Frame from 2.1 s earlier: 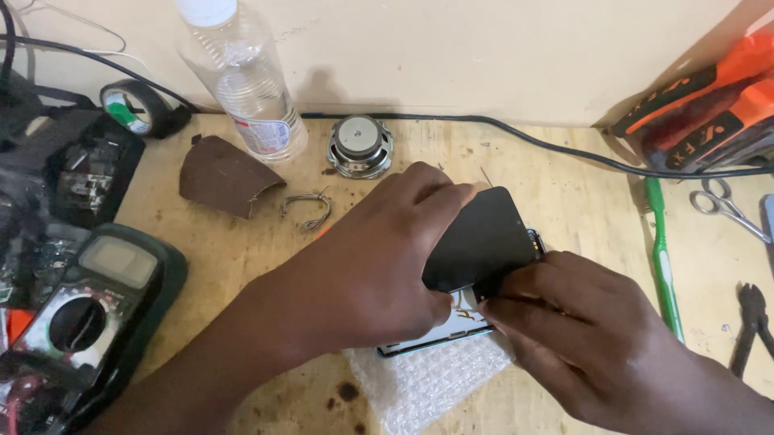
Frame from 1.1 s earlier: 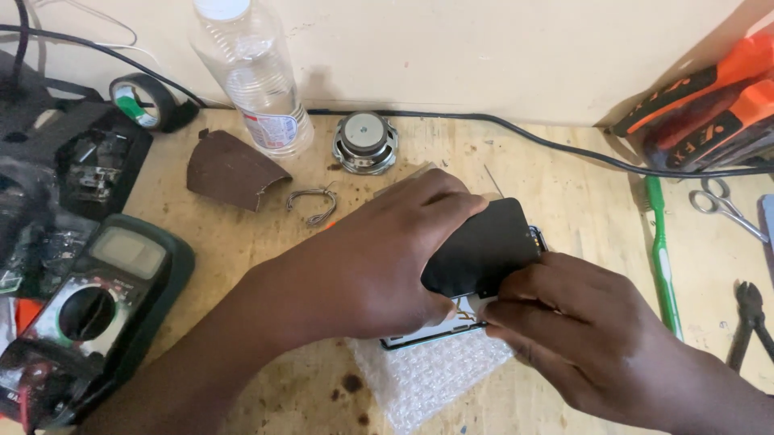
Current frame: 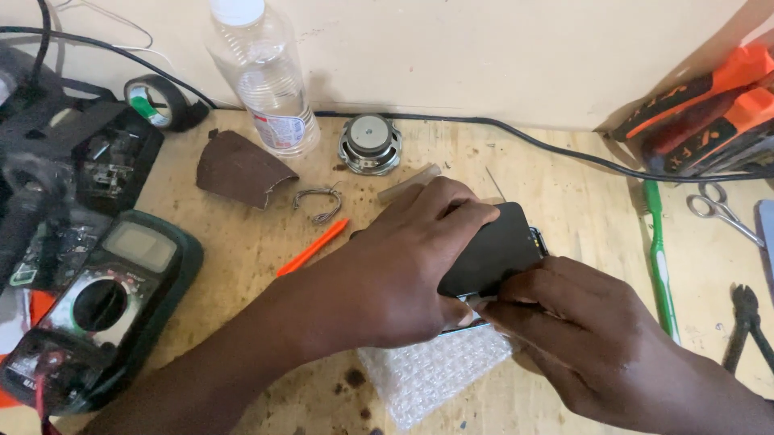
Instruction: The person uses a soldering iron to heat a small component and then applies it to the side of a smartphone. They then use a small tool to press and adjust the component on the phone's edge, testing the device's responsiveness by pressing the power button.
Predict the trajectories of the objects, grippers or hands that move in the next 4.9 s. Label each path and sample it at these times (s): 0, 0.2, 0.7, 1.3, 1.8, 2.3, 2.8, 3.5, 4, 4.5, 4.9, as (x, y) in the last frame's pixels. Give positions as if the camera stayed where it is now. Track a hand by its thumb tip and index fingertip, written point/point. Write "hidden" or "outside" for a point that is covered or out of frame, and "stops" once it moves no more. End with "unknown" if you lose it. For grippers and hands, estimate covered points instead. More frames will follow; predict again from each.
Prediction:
black smartphone screen panel: (484, 254) (486, 252) (497, 235) (482, 232) (488, 238) (497, 248) stops
left hand: (474, 318)/(493, 214) (467, 316)/(493, 214) (447, 316)/(471, 278) (446, 287)/(444, 296) (423, 307)/(454, 248) (440, 319)/(475, 270) (474, 319)/(472, 273) (465, 321)/(471, 269) (459, 305)/(468, 272) (469, 316)/(470, 266) (463, 313)/(468, 273)
right hand: (509, 336)/(485, 310) (505, 334)/(487, 312) (499, 319)/(481, 306) (496, 316)/(485, 301) (492, 314)/(495, 303) (505, 317)/(501, 308) (508, 320)/(503, 312) (499, 314)/(497, 308) (508, 316)/(492, 315) (498, 318)/(489, 316) (492, 323)/(495, 308)

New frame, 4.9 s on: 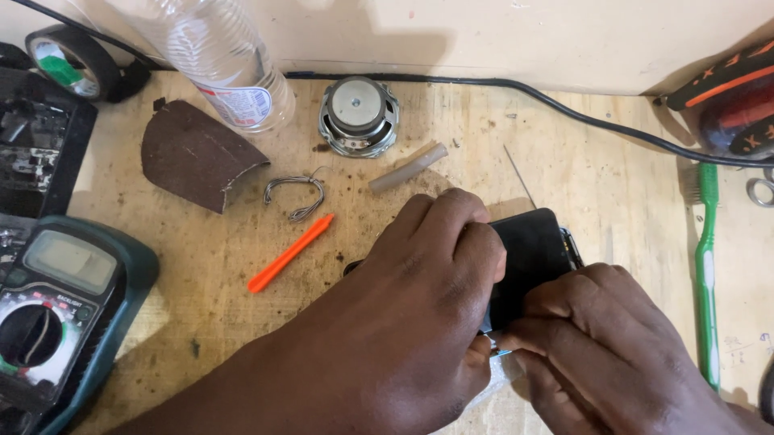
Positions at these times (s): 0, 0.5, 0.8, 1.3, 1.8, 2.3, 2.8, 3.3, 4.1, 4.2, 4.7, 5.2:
black smartphone screen panel: (519, 263) (520, 263) (520, 263) (518, 264) (522, 263) (518, 266) (525, 284) (527, 294) (532, 292) (534, 291) (526, 296) (520, 293)
left hand: (469, 341)/(478, 296) (467, 338)/(479, 300) (467, 336)/(480, 299) (463, 337)/(475, 302) (445, 339)/(478, 307) (459, 350)/(452, 354) (509, 367)/(468, 372) (502, 379)/(466, 361) (490, 370)/(481, 348) (485, 371)/(481, 350) (477, 379)/(468, 360) (495, 364)/(494, 347)
right hand: (505, 357)/(508, 334) (506, 351)/(509, 335) (500, 351)/(509, 335) (498, 349)/(507, 336) (499, 350)/(507, 334) (507, 349)/(513, 332) (508, 352)/(510, 333) (668, 230)/(660, 220) (544, 188)/(501, 133) (542, 188)/(505, 130) (569, 176)/(577, 125) (579, 335)/(567, 314)

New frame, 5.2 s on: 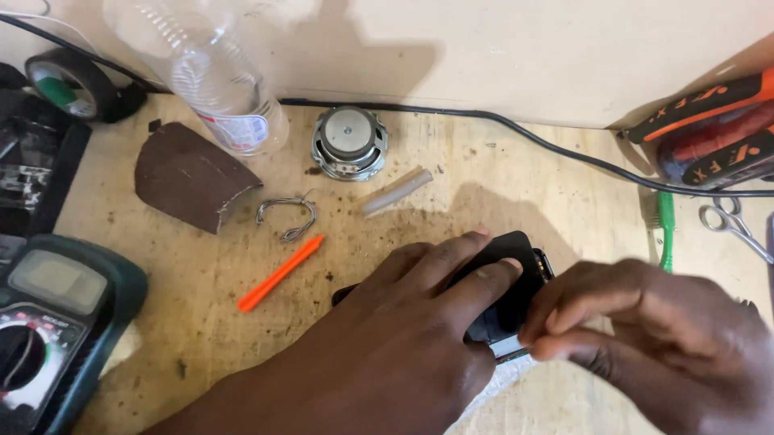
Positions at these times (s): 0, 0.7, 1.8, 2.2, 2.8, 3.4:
left hand: (479, 374)/(478, 359) (486, 378)/(470, 360) (489, 383)/(470, 363) (490, 388)/(469, 366) (487, 378)/(475, 354) (484, 377)/(472, 355)
right hand: (555, 345)/(544, 326) (507, 355)/(518, 347) (509, 344)/(515, 337) (510, 339)/(517, 332) (510, 334)/(519, 321) (515, 329)/(524, 326)

